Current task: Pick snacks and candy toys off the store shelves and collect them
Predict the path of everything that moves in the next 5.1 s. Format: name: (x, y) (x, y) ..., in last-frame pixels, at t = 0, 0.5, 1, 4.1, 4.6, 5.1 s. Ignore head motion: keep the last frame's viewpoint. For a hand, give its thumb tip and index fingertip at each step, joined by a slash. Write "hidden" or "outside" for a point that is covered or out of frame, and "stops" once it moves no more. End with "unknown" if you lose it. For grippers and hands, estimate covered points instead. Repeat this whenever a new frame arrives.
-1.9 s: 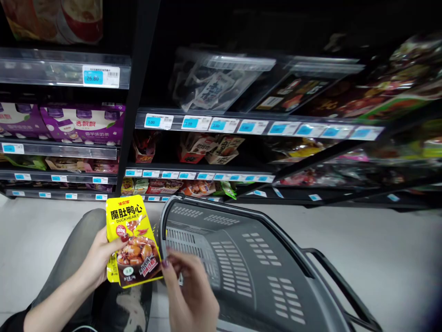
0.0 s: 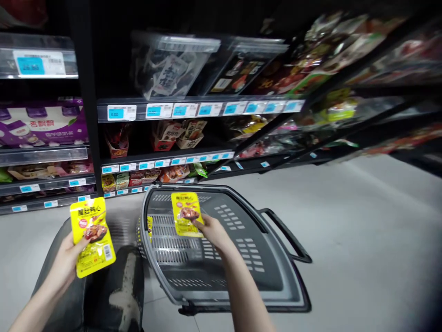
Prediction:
gray plastic shopping basket: (215, 247) (215, 247) (215, 247) (215, 247) (208, 230) (216, 248)
yellow duck heart snack packet: (187, 214) (169, 215) (154, 217) (153, 216) hidden hidden
yellow duck heart snack packet: (92, 237) (88, 236) (111, 223) (153, 228) hidden hidden
left hand: (94, 233)/(93, 227) (94, 231)/(86, 231) (109, 215)/(110, 216) (147, 236)/(149, 215) (147, 238)/(154, 224) (149, 216)/(153, 215)

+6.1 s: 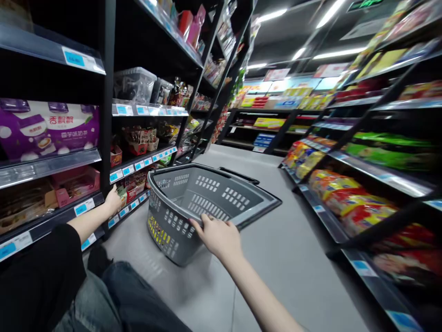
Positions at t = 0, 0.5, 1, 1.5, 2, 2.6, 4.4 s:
gray plastic shopping basket: (204, 207) (211, 208) (212, 209) stops
yellow duck heart snack packet: hidden hidden hidden (153, 222) (155, 226) (143, 227) hidden

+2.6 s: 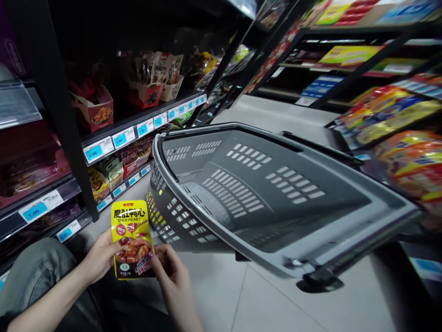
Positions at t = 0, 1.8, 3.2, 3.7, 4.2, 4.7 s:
left hand: (128, 240)/(131, 229) (136, 253)/(144, 251) (129, 264)/(127, 250) (127, 265)/(126, 253) (127, 266)/(126, 252) (124, 255)/(125, 243)

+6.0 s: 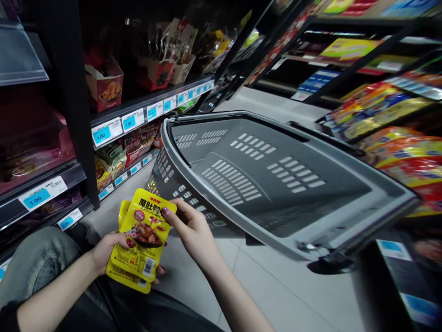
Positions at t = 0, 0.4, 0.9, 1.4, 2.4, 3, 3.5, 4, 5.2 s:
yellow duck heart snack packet: (143, 234) (143, 235) (144, 232) (166, 247) (159, 230) (161, 231) (166, 234) (163, 237) hidden
yellow duck heart snack packet: (126, 273) (127, 274) (127, 268) (125, 240) (120, 233) (120, 233) (120, 234) (123, 234) (119, 230)
left hand: (129, 246)/(161, 247) (128, 245)/(160, 245) (126, 227)/(160, 239) (122, 254)/(142, 244) (115, 239)/(127, 231) (114, 241)/(128, 233) (116, 238)/(131, 229) (127, 244)/(138, 233) (118, 214)/(135, 209)
right hand: (161, 208)/(162, 214) (160, 208)/(163, 216) (161, 208)/(165, 214) (182, 212)/(172, 209) (170, 211)/(167, 199) (172, 211)/(166, 199) (176, 216)/(170, 209) (178, 213)/(170, 194) unknown

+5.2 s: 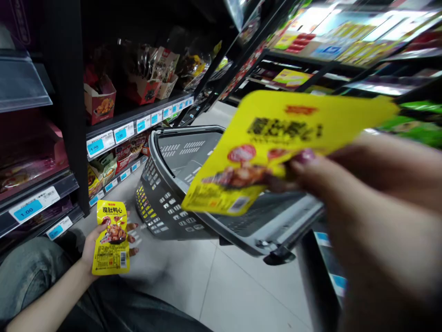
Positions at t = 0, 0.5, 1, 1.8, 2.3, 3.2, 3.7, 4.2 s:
yellow duck heart snack packet: (111, 238) (111, 232) (110, 233) (111, 244) (112, 244) (112, 245) (119, 248) (134, 243)
left hand: (111, 223)/(127, 217) (110, 220)/(130, 208) (104, 211)/(131, 210) (98, 215)/(134, 218) (95, 217)/(137, 220) (93, 214)/(136, 220) (114, 225)/(129, 222) (132, 236)/(126, 227)

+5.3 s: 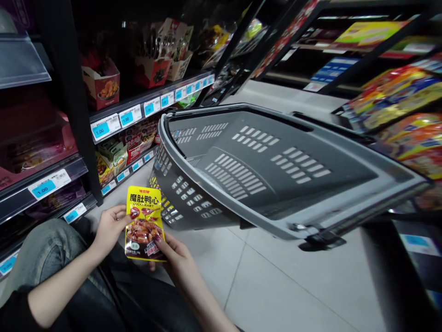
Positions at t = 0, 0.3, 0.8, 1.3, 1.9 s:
right hand: (153, 236)/(147, 237) (155, 236)/(146, 236) (155, 237)/(146, 237) (154, 236)/(147, 237) (153, 247)/(149, 246)

